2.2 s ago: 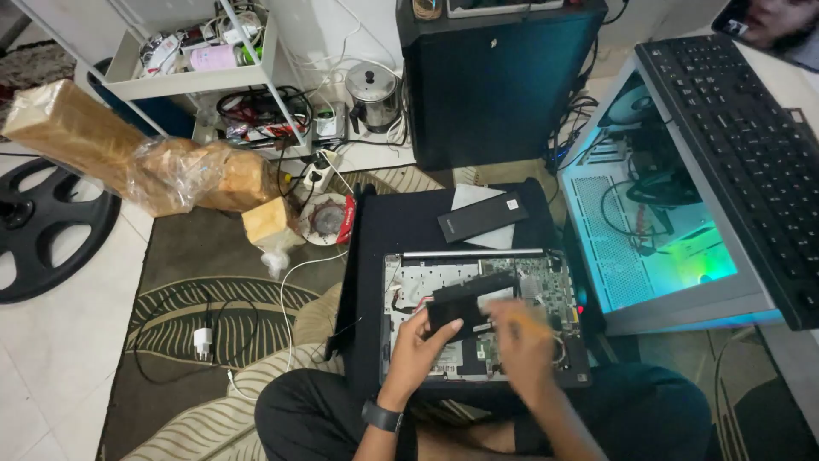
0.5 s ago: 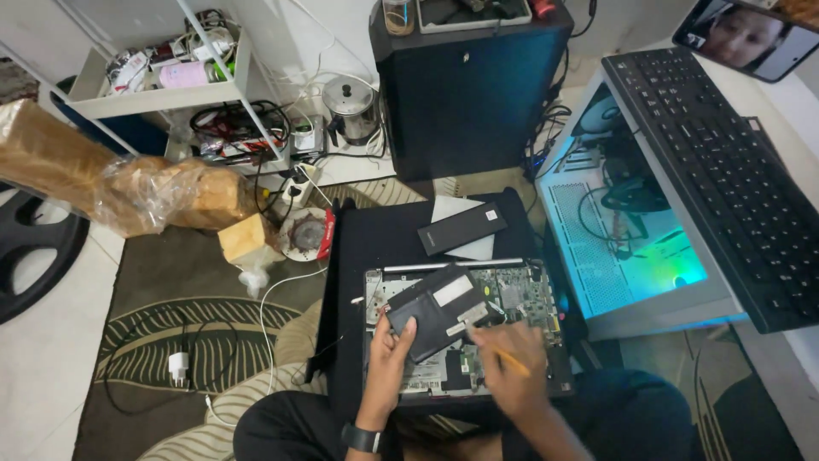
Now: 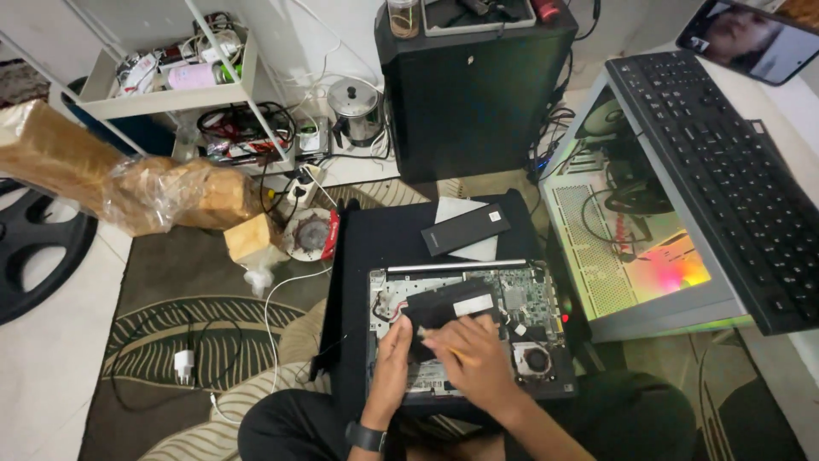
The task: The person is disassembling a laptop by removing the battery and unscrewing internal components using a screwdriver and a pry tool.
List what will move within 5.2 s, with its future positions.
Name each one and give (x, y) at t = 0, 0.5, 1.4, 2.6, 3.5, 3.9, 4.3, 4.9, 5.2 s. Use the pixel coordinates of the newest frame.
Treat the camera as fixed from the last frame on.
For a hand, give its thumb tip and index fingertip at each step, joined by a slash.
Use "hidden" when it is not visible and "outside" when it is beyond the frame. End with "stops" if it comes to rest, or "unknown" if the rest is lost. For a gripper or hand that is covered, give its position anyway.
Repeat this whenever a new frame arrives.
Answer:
black laptop battery with white labels: (448, 315) (444, 317) (446, 319) (440, 189) (395, 221) (402, 223) stops
small orange brush: (450, 350) (489, 332) (517, 324) hidden (417, 184) (545, 251) (535, 227) (524, 201) (531, 204)
left hand: (408, 322)/(406, 310) (403, 321)/(402, 309) (405, 319)/(401, 308) (458, 336)/(455, 339) (448, 330)/(448, 334) (394, 330)/(407, 341) (348, 376)/(343, 374) (352, 375)/(345, 364) (355, 380)/(348, 367)
right hand: (431, 340)/(425, 344) (468, 321)/(463, 333) (492, 311)/(481, 307) (463, 183)/(486, 184) (402, 207)/(417, 191) (522, 245)/(521, 235) (544, 224)/(554, 235) (514, 193)/(530, 203) (518, 195)/(534, 207)

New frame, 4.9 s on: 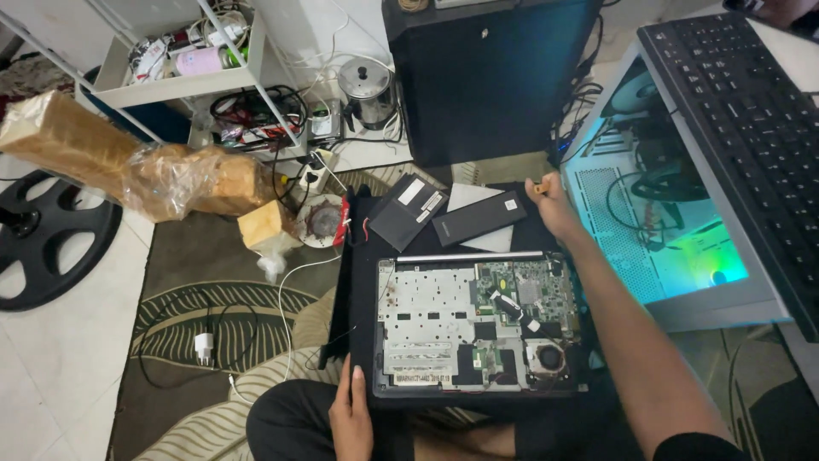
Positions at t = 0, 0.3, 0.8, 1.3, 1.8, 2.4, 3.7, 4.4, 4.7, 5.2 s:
small orange brush: (539, 188) (545, 191) (597, 249) (559, 343) (532, 325) (475, 333) stops
black and white screwdriver: (508, 307) (508, 307) (508, 307) (505, 320) (433, 325) (445, 340) (643, 343) (633, 339) (633, 341) (618, 350)
left hand: (356, 369)/(352, 356) (360, 373)/(355, 359) (344, 406)/(346, 404) (442, 355)/(447, 332) (412, 345)/(423, 334) (445, 351)/(436, 354) (445, 352)/(454, 342) stops
right hand: (528, 180)/(545, 190) (532, 182)/(548, 195) (583, 242)/(580, 225) (527, 335)/(550, 346) (520, 318)/(525, 319) (499, 368)/(483, 341) (612, 346)/(668, 329) (605, 339)/(664, 321) (596, 339)/(652, 324) (594, 349)/(646, 336)

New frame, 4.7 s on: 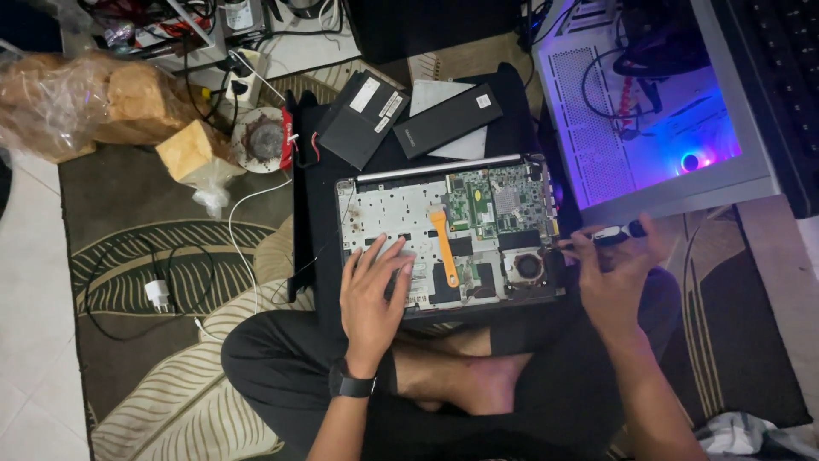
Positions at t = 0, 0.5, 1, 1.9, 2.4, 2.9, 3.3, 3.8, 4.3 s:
black and white screwdriver: (605, 236) (589, 246) (588, 252) (596, 248) (595, 245) (594, 244) (599, 242) (589, 238) (592, 245)
right hand: (568, 237)/(629, 216) (565, 247)/(620, 229) (572, 253)/(617, 240) (573, 258)/(626, 238) (575, 257)/(623, 234) (576, 256)/(614, 231) (572, 260)/(623, 227) (561, 251)/(608, 221) (566, 257)/(617, 225)

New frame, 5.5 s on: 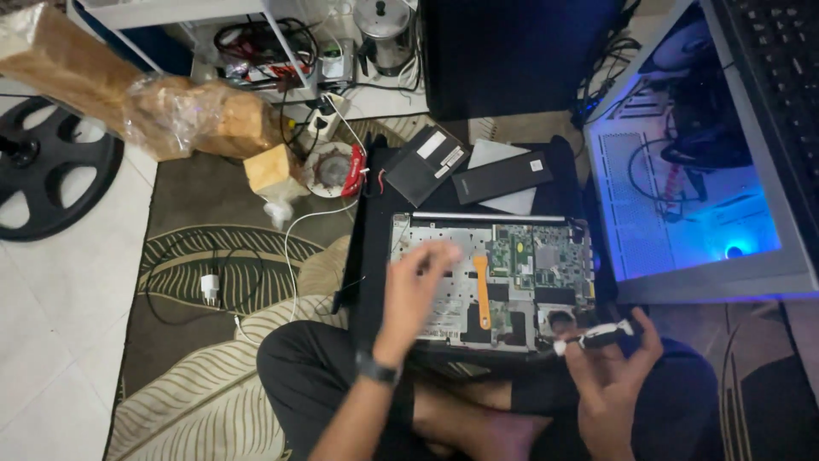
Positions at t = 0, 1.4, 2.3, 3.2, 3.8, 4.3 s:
small orange brush: (482, 288) (482, 288) (482, 288) (482, 288) (478, 271) (558, 309)
black and white screwdriver: (599, 334) (447, 281) stops
small black laptop speaker: (586, 321) (586, 321) (588, 336) (570, 334) (441, 364) (469, 348)
left hand: (456, 254)/(460, 254) (439, 280)/(446, 264) (447, 282)/(445, 272) (463, 314)/(477, 308) (433, 369)/(436, 356) (465, 362)/(466, 345)
right hand: (574, 348)/(633, 315) (475, 302)/(491, 262) (580, 337)/(601, 338) (558, 351)/(572, 328) (472, 291)/(491, 294) (545, 339)/(542, 319)

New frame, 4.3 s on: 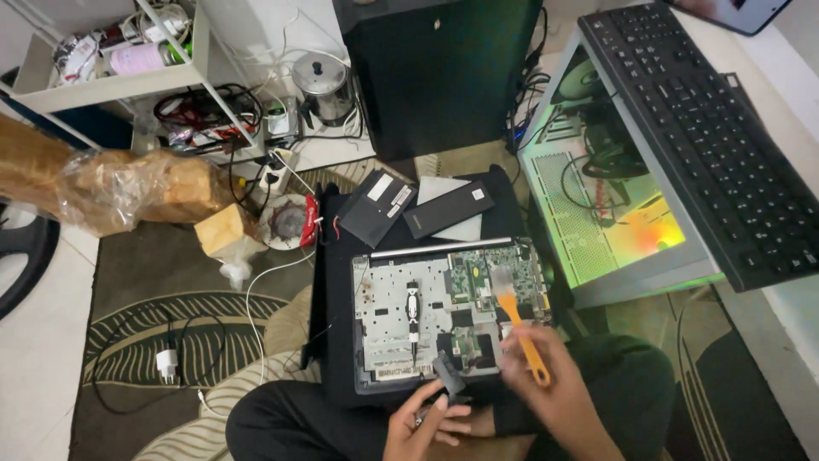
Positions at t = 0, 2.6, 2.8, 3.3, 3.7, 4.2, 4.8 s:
small orange brush: (518, 328) (482, 408) (520, 382) (479, 422) (508, 390) (548, 361) (516, 414)
small black laptop speaker: (445, 380) hidden (460, 392) (445, 380) (458, 379) (451, 391) (445, 368)
left hand: (444, 395)/(443, 377) (454, 404)/(475, 386) (437, 389)/(462, 371) (427, 375)/(438, 355) (461, 394)/(455, 356) (434, 389)/(447, 379) (433, 381)/(439, 386)
right hand: (513, 358)/(507, 339) (466, 396)/(476, 383) (517, 382)/(505, 382) (472, 404)/(469, 421) (503, 383)/(492, 394) (548, 352)/(532, 369) (511, 412)/(492, 401)

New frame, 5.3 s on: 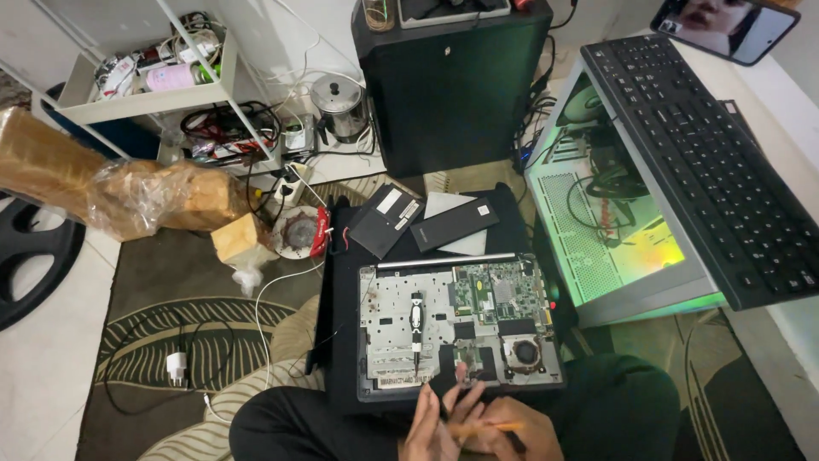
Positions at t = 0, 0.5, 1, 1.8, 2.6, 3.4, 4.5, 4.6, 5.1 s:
small orange brush: (486, 429) (506, 382) (488, 390) (486, 415) (488, 402) (496, 398) (484, 431) (498, 403) (498, 392)
small black laptop speaker: (444, 385) (450, 389) (443, 392) (437, 384) (438, 402) (449, 406) (428, 397) (433, 394) (456, 405)
left hand: (431, 394)/(418, 387) (439, 396)/(439, 387) (440, 398)/(444, 371) (425, 384)/(433, 372) (415, 383)/(470, 370) (435, 394)/(475, 378) (398, 368)/(431, 388) (408, 371)/(447, 375) (434, 369)/(470, 349)
right hand: (489, 420)/(476, 425) (519, 399)/(502, 413) (499, 391)/(486, 395) (490, 403)/(479, 416) (492, 393)/(480, 401) (499, 391)/(486, 400) (489, 412)/(479, 426) (501, 398)/(486, 408) (511, 383)/(493, 387)

